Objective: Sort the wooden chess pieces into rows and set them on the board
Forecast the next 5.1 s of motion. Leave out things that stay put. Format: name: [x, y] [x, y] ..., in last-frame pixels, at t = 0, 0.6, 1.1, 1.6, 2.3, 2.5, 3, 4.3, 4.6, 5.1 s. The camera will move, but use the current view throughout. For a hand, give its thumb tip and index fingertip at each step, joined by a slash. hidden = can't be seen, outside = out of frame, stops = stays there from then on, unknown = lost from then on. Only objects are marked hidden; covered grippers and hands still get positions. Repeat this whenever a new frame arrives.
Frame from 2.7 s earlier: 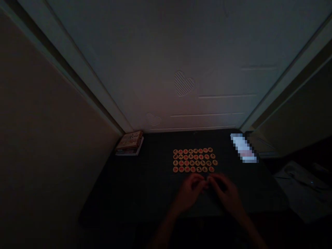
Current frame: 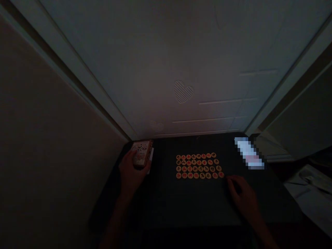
printed chess box lid: [141, 153] [195, 197] [143, 177] [142, 169] [164, 149] [179, 136] [190, 143] stops
white chess box tray: [144, 163] [198, 208] [196, 206] [196, 204] [195, 205] [195, 204] [194, 203] [193, 202] stops
left hand: [149, 162]/[137, 152] [205, 217]/[189, 194] [131, 188]/[140, 173] [144, 187]/[135, 184] [163, 159]/[163, 156] [176, 149]/[177, 146] [188, 150]/[187, 148] [181, 207]/[181, 191] [177, 205]/[184, 193] [177, 206]/[188, 194]
right hand: [230, 182]/[228, 179] [212, 198]/[209, 185] [206, 195]/[205, 183] [207, 214]/[206, 197] [203, 225]/[201, 203] [202, 225]/[200, 203] [201, 226]/[199, 205] [207, 205]/[204, 194] [206, 204]/[203, 194] [200, 203]/[197, 191]

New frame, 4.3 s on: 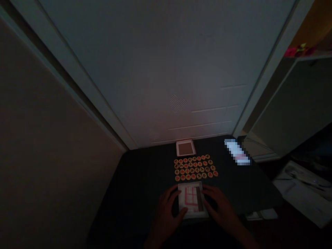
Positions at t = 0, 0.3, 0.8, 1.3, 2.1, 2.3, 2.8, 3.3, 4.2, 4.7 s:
right hand: [206, 202]/[202, 193] [205, 201]/[201, 193] [199, 202]/[196, 191] [202, 202]/[195, 191] [201, 204]/[195, 191] [202, 204]/[196, 191] [202, 203]/[196, 190] [193, 199]/[190, 193] [197, 202]/[191, 194] [202, 200]/[197, 201]

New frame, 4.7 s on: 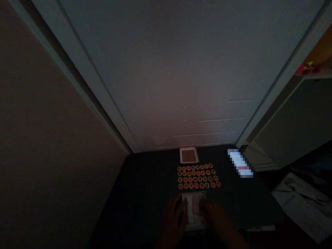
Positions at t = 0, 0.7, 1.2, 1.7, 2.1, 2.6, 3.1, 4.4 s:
left hand: [183, 213]/[187, 203] [183, 214]/[188, 206] [185, 221]/[186, 204] [188, 227]/[189, 210] [179, 198]/[182, 190] [188, 189]/[189, 189] [184, 207]/[184, 201] [185, 206]/[186, 206]
right hand: [205, 210]/[199, 210] [201, 213]/[195, 209] [205, 220]/[200, 207] [209, 220]/[204, 208] [213, 215]/[209, 203] [215, 209]/[212, 201] [218, 181]/[214, 179] [215, 182]/[214, 178]

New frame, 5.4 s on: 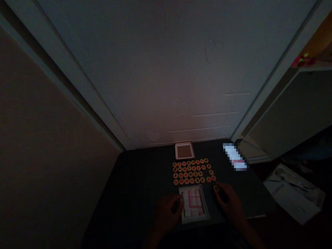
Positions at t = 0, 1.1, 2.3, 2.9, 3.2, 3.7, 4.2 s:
left hand: [181, 202]/[182, 199] [194, 209]/[198, 205] [196, 207]/[199, 198] [181, 202]/[183, 192] [181, 202]/[182, 191] [182, 203]/[184, 193] [184, 204]/[186, 195]
right hand: [217, 194]/[216, 185] [214, 191]/[210, 188] stops

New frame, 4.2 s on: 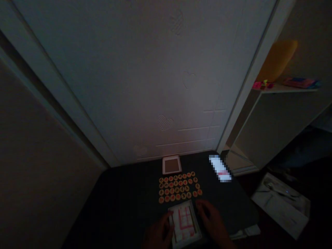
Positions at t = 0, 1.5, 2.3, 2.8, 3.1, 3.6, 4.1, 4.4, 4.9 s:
round wooden chess piece: [198, 204] [199, 205] [199, 206] [195, 208] [193, 207] [187, 214] hidden hidden hidden
left hand: [170, 226]/[172, 215] [171, 226]/[174, 217] [173, 225]/[175, 219] [171, 223]/[173, 220] [172, 221]/[175, 217] [187, 217]/[187, 217] [186, 216]/[189, 219] [186, 219]/[188, 221] [185, 219]/[187, 221]
right hand: [199, 207]/[196, 204] [200, 207]/[196, 205] [199, 208]/[197, 205] [196, 210]/[193, 207] [195, 210]/[192, 206] [190, 220]/[187, 215] [191, 224]/[185, 217] [190, 226]/[183, 219] [189, 227]/[184, 218]

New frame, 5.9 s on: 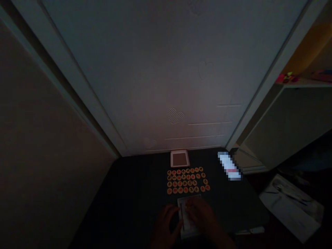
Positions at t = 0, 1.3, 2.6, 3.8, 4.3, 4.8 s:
round wooden chess piece: [188, 206] [180, 205] stops
right hand: [189, 210]/[186, 207] [185, 210]/[179, 207] [186, 209]/[180, 206] [189, 209]/[182, 206] [203, 206]/[201, 203] [203, 206]/[201, 203]

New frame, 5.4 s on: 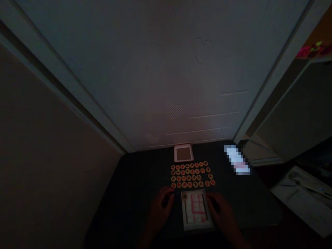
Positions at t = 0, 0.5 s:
left hand: [173, 195]/[174, 191] [170, 185]/[172, 182]

